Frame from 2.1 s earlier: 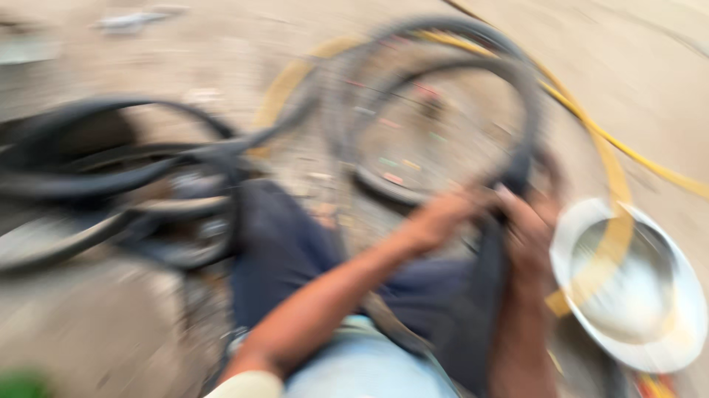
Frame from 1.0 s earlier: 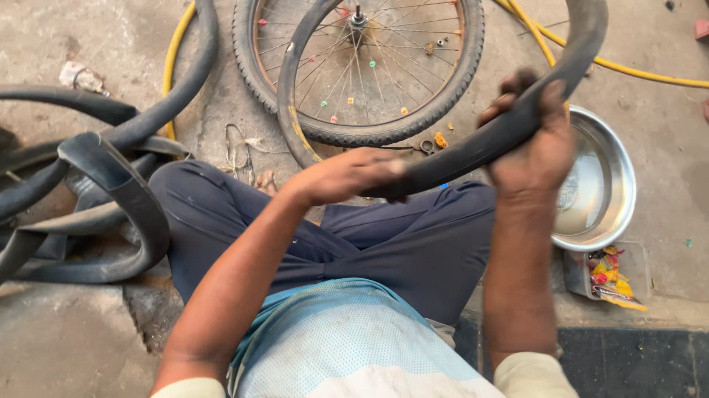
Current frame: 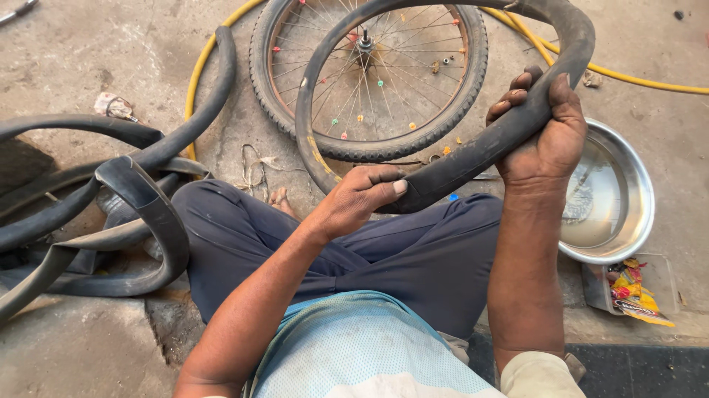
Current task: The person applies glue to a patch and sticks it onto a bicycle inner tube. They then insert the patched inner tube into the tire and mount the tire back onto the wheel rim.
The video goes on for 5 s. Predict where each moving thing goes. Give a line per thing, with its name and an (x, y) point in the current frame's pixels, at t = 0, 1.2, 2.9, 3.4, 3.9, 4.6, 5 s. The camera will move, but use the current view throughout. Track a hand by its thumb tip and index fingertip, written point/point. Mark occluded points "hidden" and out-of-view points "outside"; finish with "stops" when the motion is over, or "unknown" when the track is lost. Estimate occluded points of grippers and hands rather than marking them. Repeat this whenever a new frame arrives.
black bicycle inner tube: (479, 153) (466, 152) (437, 181) (439, 189) (433, 181) (341, 150) (338, 111)
left hand: (405, 186)/(410, 189) (378, 216)/(386, 208) (464, 354)/(493, 292) outside/(487, 377) (318, 174)/(338, 178) (264, 118)/(283, 98) (261, 120)/(286, 97)
right hand: (570, 75)/(538, 73) (530, 87)/(509, 81) (526, 129)/(509, 124) (530, 135)/(508, 131) (533, 136)/(509, 133) (378, 191)/(404, 149) (370, 148)/(372, 141)

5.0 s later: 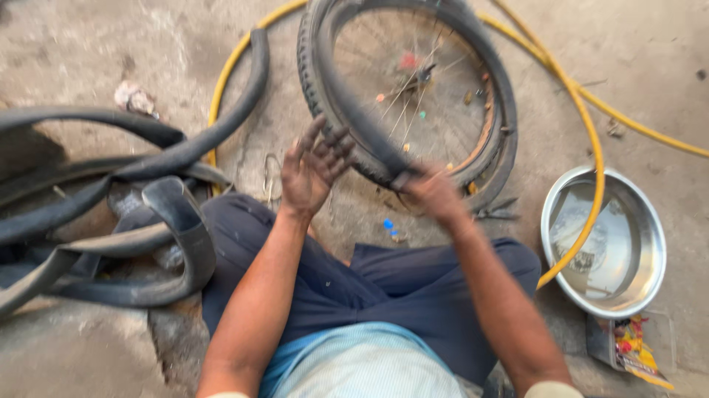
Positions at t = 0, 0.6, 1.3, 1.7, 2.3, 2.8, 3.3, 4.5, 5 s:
black bicycle inner tube: (371, 138) (521, 160) (462, 146) (468, 142) (510, 126) (605, 198) stops
spoked bicycle wheel with knobby tire: (408, 86) (408, 94) (414, 76) (410, 80) (412, 78) (414, 79) (414, 77) (497, 54) (494, 63)
left hand: (297, 144)/(322, 120) (318, 153)/(308, 149) (324, 155)/(328, 143) (332, 154)/(327, 137) (337, 155)/(326, 138) (338, 155)/(334, 140) (322, 133)/(349, 124) (587, 82)/(587, 24) (566, 121)/(579, 68)
right hand: (400, 182)/(401, 172) (550, 176)/(542, 171) (429, 176)/(439, 168) (484, 129)/(527, 107) (507, 115)/(506, 113) (428, 181)/(449, 157) (398, 174)/(408, 145) outside outside

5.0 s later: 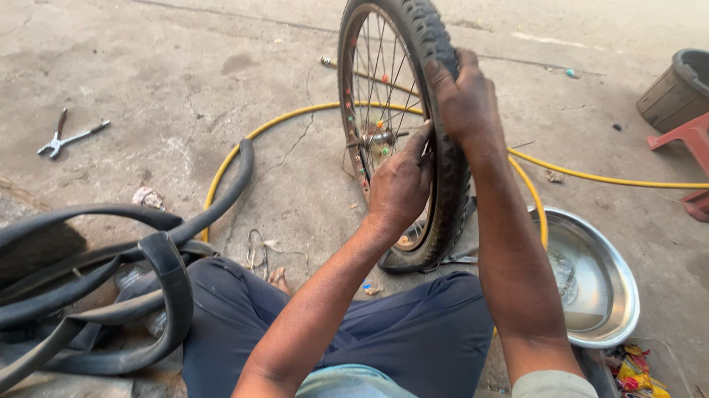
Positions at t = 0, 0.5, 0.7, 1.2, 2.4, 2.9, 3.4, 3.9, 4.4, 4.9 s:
spoked bicycle wheel with knobby tire: (393, 133) (397, 136) (399, 137) (406, 136) (406, 128) (408, 131) (410, 136) (415, 144) (427, 161) (404, 141)
left hand: (431, 157)/(428, 123) (429, 177)/(425, 179) (439, 180)/(434, 171) (429, 179)/(428, 170) (406, 220)/(415, 200) (339, 265)/(340, 248) (343, 273)/(344, 258) (344, 270)/(344, 255) (362, 235)/(372, 238) (335, 198)/(345, 212)
right hand: (433, 64)/(447, 59) (436, 54)/(445, 51) (422, 74)/(453, 49) (436, 77)/(446, 57) (431, 54)/(446, 49) (453, 57)/(460, 62) unknown

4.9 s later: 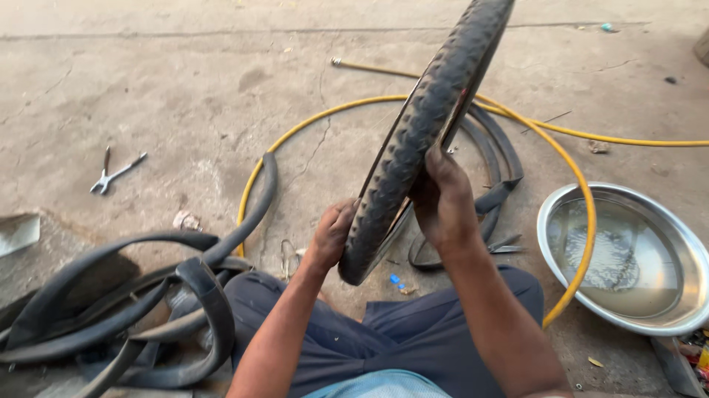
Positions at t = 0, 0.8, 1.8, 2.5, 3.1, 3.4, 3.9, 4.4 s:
spoked bicycle wheel with knobby tire: (419, 138) (412, 151) (401, 153) (379, 161) (363, 157) (337, 151) (316, 158) (367, 137)
left hand: (356, 204)/(369, 216) (336, 189)/(345, 183) (354, 119)/(329, 77) (295, 174)/(254, 148) (316, 125)/(284, 62) (275, 70)/(273, 36) (218, 94)/(209, 57) (266, 147)/(211, 124)
right hand: (434, 153)/(412, 143) (355, 255)/(342, 232) (297, 239)/(293, 235) (471, 99)/(416, 87) (484, 93)/(432, 72) (445, 80)/(383, 58) (483, 89)/(435, 62) (356, 59)/(304, 53)

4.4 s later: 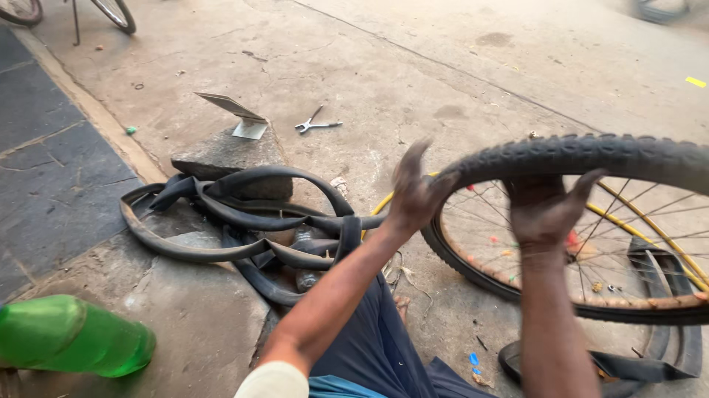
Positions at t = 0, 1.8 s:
spoked bicycle wheel with knobby tire: (576, 234) (597, 233)
left hand: (463, 183)/(435, 141) (402, 197)/(410, 167)
right hand: (623, 164)/(565, 131) (663, 193)/(604, 155)

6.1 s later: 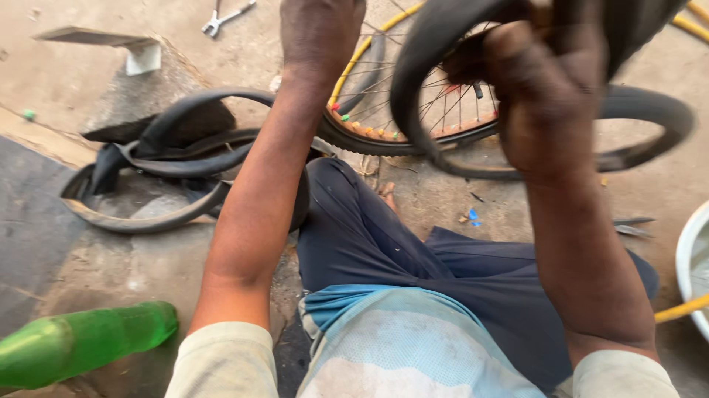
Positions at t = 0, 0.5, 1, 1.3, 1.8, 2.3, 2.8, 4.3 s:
black bicycle inner tube: (487, 168) (484, 93) (495, 96) (511, 90) (482, 91) (464, 94) (449, 100) (462, 115)
spoked bicycle wheel with knobby tire: hidden (461, 53) (482, 21) (500, 21) (474, 47) (456, 52) (443, 62) (460, 74)
right hand: (509, 37)/outside outside outside (459, 10)/outside (381, 150)/(386, 137) (359, 150)/(361, 143) (340, 151)/(337, 148) (325, 105)/(317, 112)

